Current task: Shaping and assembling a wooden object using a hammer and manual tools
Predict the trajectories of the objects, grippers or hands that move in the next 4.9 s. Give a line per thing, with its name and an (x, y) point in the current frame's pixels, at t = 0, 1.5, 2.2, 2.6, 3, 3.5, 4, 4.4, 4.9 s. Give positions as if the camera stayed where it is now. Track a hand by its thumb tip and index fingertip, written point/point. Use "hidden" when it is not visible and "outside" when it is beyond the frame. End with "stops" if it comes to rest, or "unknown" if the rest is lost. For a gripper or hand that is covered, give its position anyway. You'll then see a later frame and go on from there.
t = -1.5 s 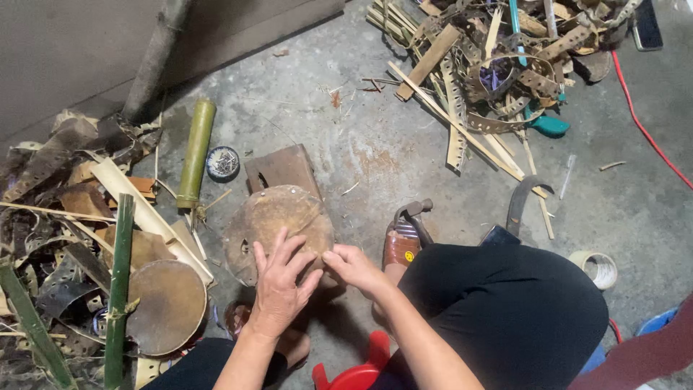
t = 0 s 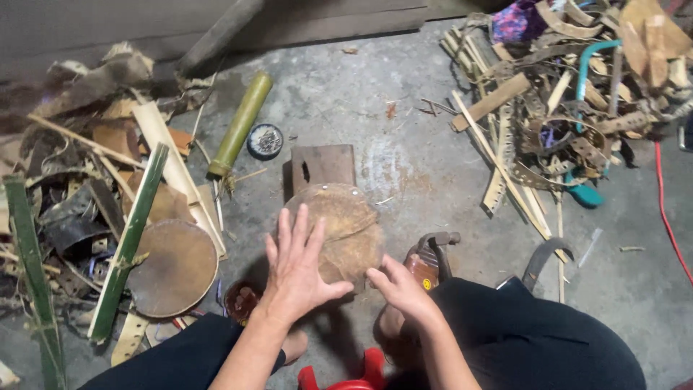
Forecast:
round drum with pinned hide cover: (331, 238) (336, 237) (335, 236) (333, 237) (332, 239) (334, 235) (325, 243) (317, 238) (320, 237)
left hand: (350, 292)/(321, 219) (307, 215)/(284, 184) (311, 211)/(304, 190) (309, 214)/(304, 193) (306, 216)/(304, 195) (308, 216)/(305, 197) (276, 241)/(271, 226) (271, 247)/(267, 230) (288, 277)/(286, 299)
right hand: (369, 271)/(363, 267) (380, 269)/(372, 269) (377, 263)/(370, 249) (378, 268)/(369, 260) (370, 268)/(367, 263) (370, 261)/(369, 256) (374, 246)/(368, 223) (359, 272)/(355, 289) (350, 279)/(351, 296)

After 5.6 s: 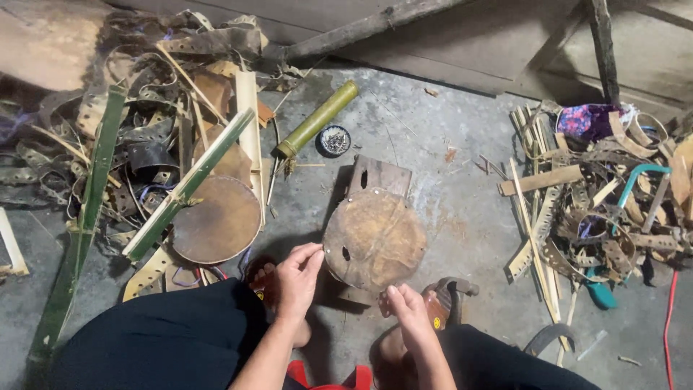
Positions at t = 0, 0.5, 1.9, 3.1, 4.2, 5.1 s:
left hand: (320, 253)/(321, 246) (320, 249)/(321, 246) (333, 216)/(331, 217) (373, 197)/(367, 198) (411, 218)/(407, 217) (410, 249)/(410, 244)
right hand: (390, 288)/(387, 305) (391, 288)/(388, 302) (390, 303)/(393, 307) (415, 242)/(418, 223) (412, 241)/(412, 222) (410, 254)/(400, 245)

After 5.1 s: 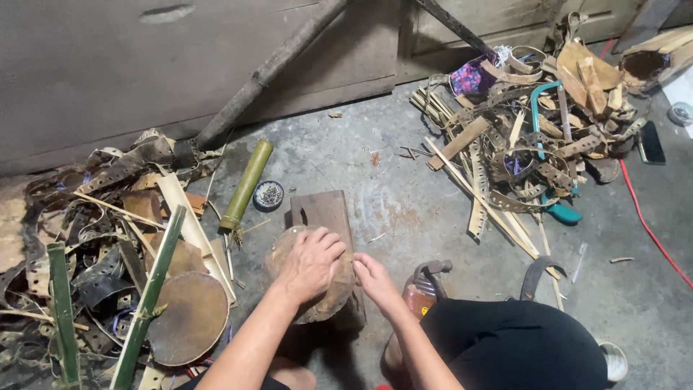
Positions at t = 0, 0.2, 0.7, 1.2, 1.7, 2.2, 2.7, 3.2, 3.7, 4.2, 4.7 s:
left hand: (341, 260)/(339, 256) (338, 258)/(340, 254) (337, 267)/(342, 244) (350, 286)/(341, 245) (352, 296)/(339, 246) (349, 296)/(340, 251) (344, 278)/(347, 255) (350, 269)/(350, 260) (350, 268)/(351, 258) (348, 271)/(351, 261) (345, 265)/(351, 266)
right hand: (355, 262)/(345, 258) (358, 269)/(349, 272) (344, 262)/(349, 276) (342, 262)/(356, 276) (351, 269)/(343, 264) (356, 259)/(355, 265) (350, 268)/(341, 267) (347, 267)/(340, 267) (354, 265)/(344, 257) (350, 265)/(347, 265) (347, 267)/(341, 269)

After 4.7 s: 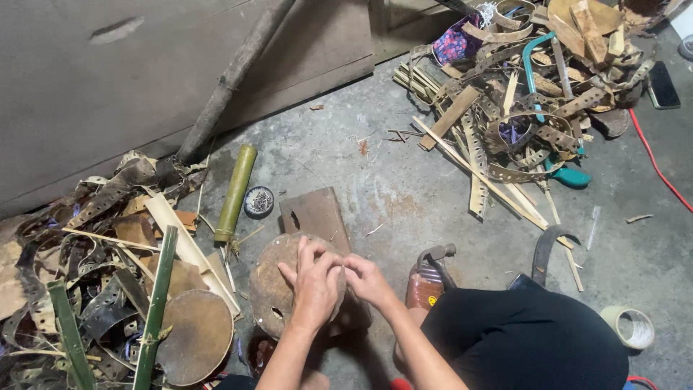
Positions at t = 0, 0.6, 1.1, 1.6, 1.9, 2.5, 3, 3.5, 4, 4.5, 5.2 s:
left hand: (336, 270)/(343, 269) (339, 275)/(341, 268) (343, 281)/(341, 265) (343, 313)/(333, 266) (340, 309)/(331, 263) (337, 308)/(335, 264) (335, 309)/(331, 261) (340, 304)/(334, 266) (339, 304)/(334, 267) (340, 311)/(332, 266) (330, 316)/(328, 316)
right hand: (342, 269)/(337, 272) (336, 274)/(333, 278) (355, 264)/(346, 256) (336, 271)/(349, 282) (333, 269)/(349, 279) (335, 267)/(352, 280) (336, 267)/(346, 281) (340, 266)/(339, 281) (342, 268)/(338, 276) (346, 268)/(342, 274) (334, 307)/(344, 320)

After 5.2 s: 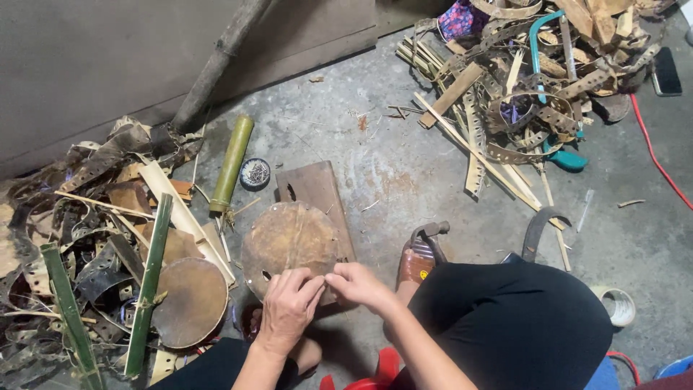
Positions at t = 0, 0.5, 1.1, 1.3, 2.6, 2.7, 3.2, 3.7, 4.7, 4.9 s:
claw hammer: (433, 245) (433, 245) (433, 245) (433, 245) hidden hidden hidden hidden (448, 233) (481, 198)
left hand: (323, 283)/(321, 283) (306, 282)/(308, 276) (331, 283)/(325, 265) (308, 270)/(310, 263) (311, 239)/(314, 236) (312, 240)/(316, 237) (315, 242)/(318, 242) (341, 254)/(335, 245) (336, 256)/(325, 239) (336, 255)/(325, 238)
right hand: (327, 278)/(336, 290) (327, 274)/(340, 286) (361, 257)/(358, 263) (379, 235)/(375, 238) (325, 242)/(328, 244) (328, 241)/(334, 248) (323, 238)/(331, 245) (467, 210)/(456, 183) (454, 235)/(452, 235) (482, 193)/(481, 189)

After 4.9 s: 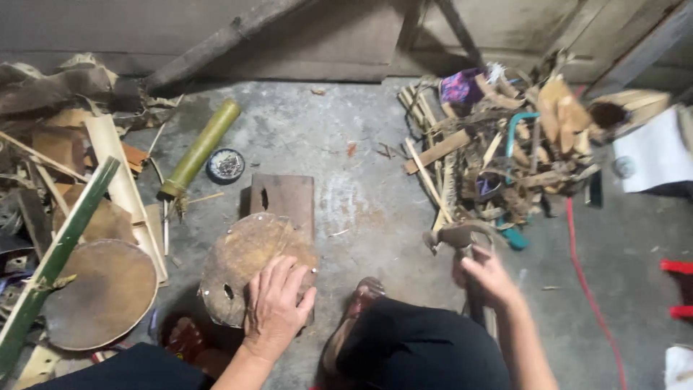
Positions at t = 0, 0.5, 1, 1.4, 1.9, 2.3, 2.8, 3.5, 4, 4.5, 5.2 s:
claw hammer: (471, 271) (403, 314) (376, 280) (333, 283) (331, 285) (352, 277) (472, 267) (398, 271) (397, 283) stops
left hand: (310, 291)/(305, 270) (315, 288)/(310, 264) (310, 295)/(315, 273) (309, 298)/(306, 264) (319, 296)/(297, 243) (318, 291)/(302, 238) (316, 284)/(299, 235) (314, 296)/(297, 245) (314, 305)/(307, 255) (289, 238)/(289, 237) (231, 235)/(229, 228)
right hand: (462, 260)/(459, 256) (423, 323)/(426, 334) (386, 302)/(393, 255) (348, 307)/(345, 261) (346, 306)/(344, 264) (366, 297)/(359, 251) (480, 296)/(465, 238) (402, 271)/(395, 254) (308, 257)/(312, 268) (301, 258)/(303, 273) (300, 246)/(293, 223)

